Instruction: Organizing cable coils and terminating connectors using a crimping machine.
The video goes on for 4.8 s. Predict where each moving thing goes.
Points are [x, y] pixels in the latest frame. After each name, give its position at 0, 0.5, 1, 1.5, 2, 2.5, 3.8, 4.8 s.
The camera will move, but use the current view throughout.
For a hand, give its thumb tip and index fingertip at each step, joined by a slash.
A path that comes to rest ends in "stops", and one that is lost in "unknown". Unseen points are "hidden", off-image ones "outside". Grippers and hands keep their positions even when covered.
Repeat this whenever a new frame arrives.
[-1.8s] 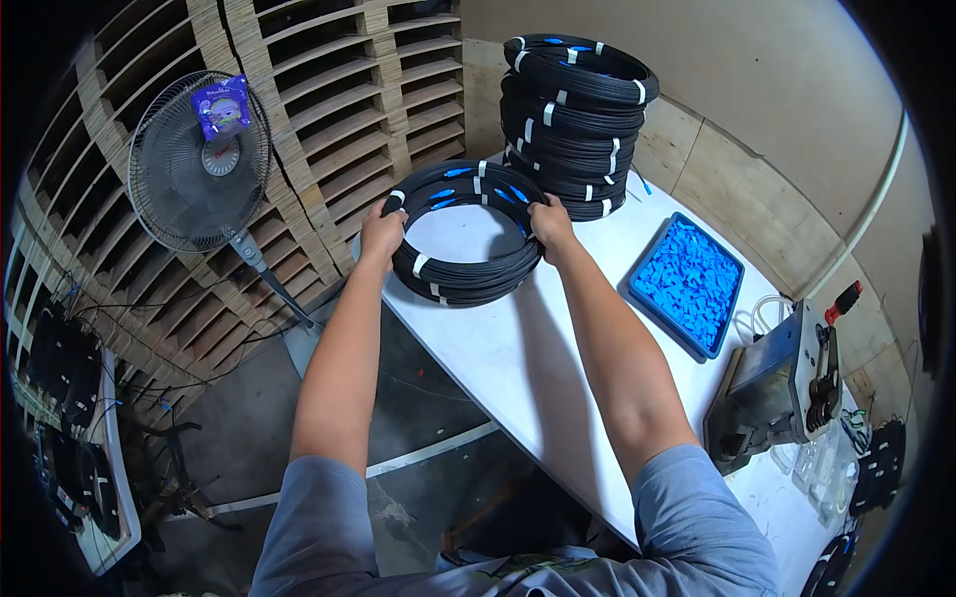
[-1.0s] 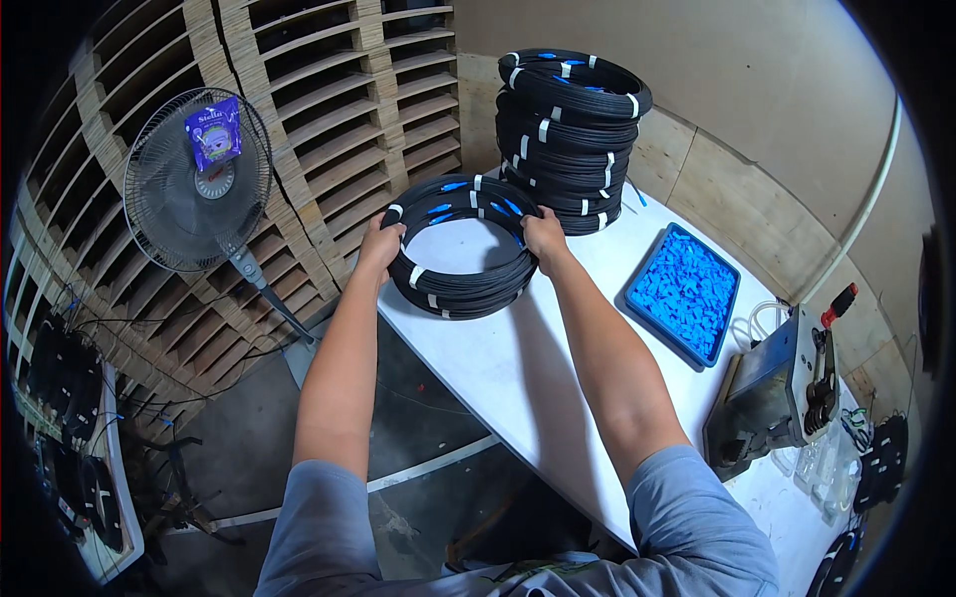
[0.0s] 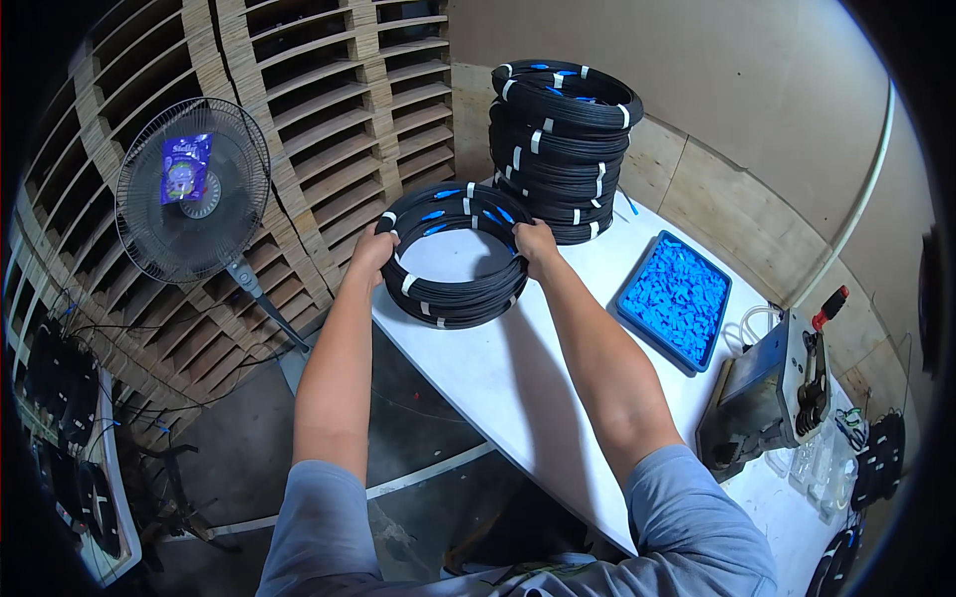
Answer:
black cable coil with white tape and blue connectors: [454, 245] [460, 243] [454, 247] [466, 246] [487, 252] stops
left hand: [400, 239]/[395, 223] [402, 241]/[398, 226] [398, 244]/[394, 231] [413, 219]/[388, 201] [654, 344]/[671, 293] unknown
right hand: [517, 231]/[525, 222] [520, 231]/[526, 221] [518, 221]/[534, 215] [530, 226]/[546, 208] [845, 510]/[875, 483] unknown

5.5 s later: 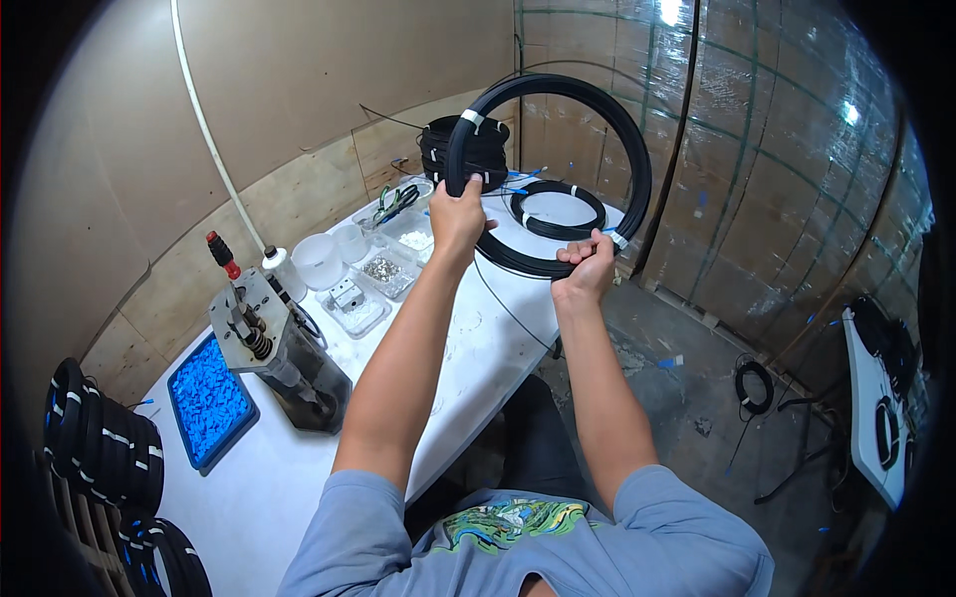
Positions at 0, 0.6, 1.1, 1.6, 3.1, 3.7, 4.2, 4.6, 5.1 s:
black cable coil with loose connector ends: [548, 176] [514, 189] [511, 235] [497, 247] [501, 313] [502, 311] [507, 309] [504, 310] [497, 310]
left hand: [479, 175]/[477, 185] [443, 163]/[438, 180] [448, 199]/[443, 194] [427, 216]/[422, 216] [455, 282]/[442, 283] [456, 279]/[442, 281] [458, 280]/[447, 282] [455, 280]/[446, 276] [452, 280]/[441, 275]
right hand: [594, 229]/[595, 249] [537, 187]/[543, 171] [501, 159]/[484, 140] [536, 181]/[529, 154] [529, 272]/[537, 263] stops

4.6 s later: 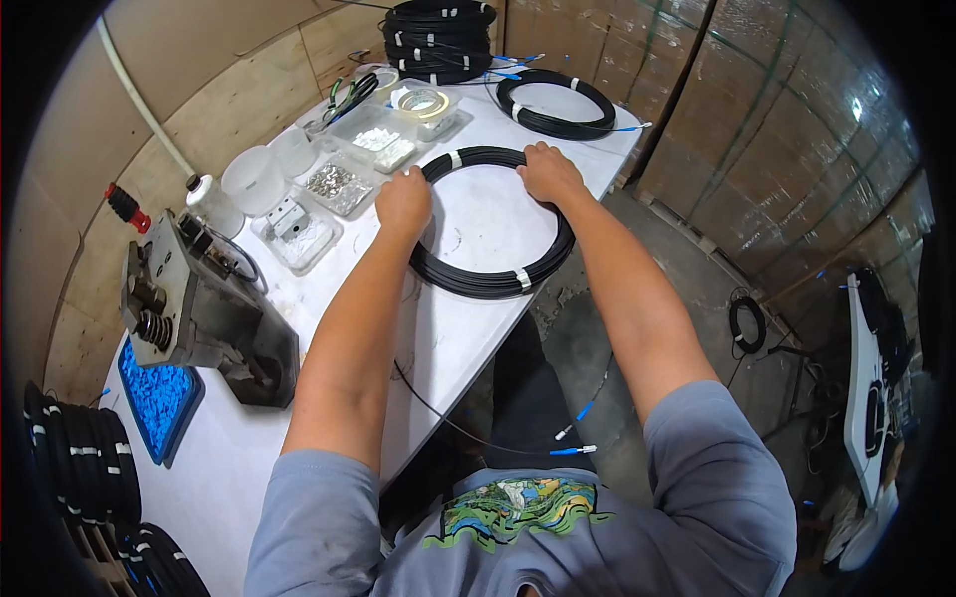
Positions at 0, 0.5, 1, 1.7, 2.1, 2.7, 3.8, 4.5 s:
left hand: [426, 185]/[414, 180] [422, 185]/[409, 179] [426, 184]/[415, 181] [429, 199]/[412, 198] [424, 209]/[410, 209] [425, 215]/[419, 212] [428, 204]/[415, 208] [408, 253]/[407, 249]
right hand: [523, 169]/[533, 160] [517, 169]/[528, 159] [455, 159]/[458, 146] [457, 170]/[466, 161] [509, 162]/[527, 159] [449, 187]/[445, 166] [445, 198]/[424, 177] [445, 194]/[409, 191]

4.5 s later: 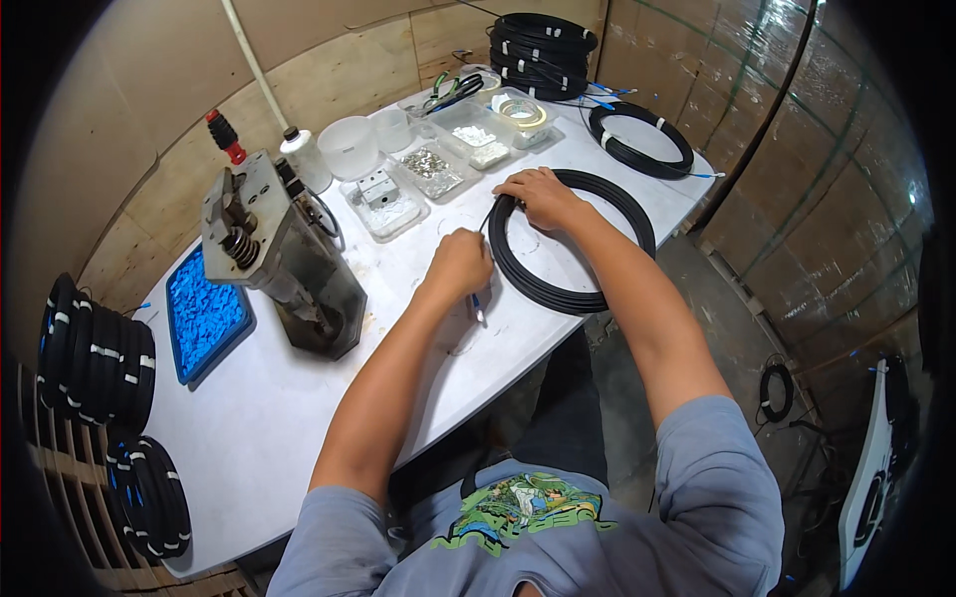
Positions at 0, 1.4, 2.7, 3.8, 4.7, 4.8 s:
black cable coil with loose connector ends: [572, 240] [539, 266] stops
left hand: [485, 248]/[483, 244] [332, 337]/[328, 331] [318, 334]/[316, 327] stops
right hand: [527, 202]/[495, 192] [350, 326]/[352, 313] [368, 305]/[353, 300] [386, 309]/[350, 305] stops

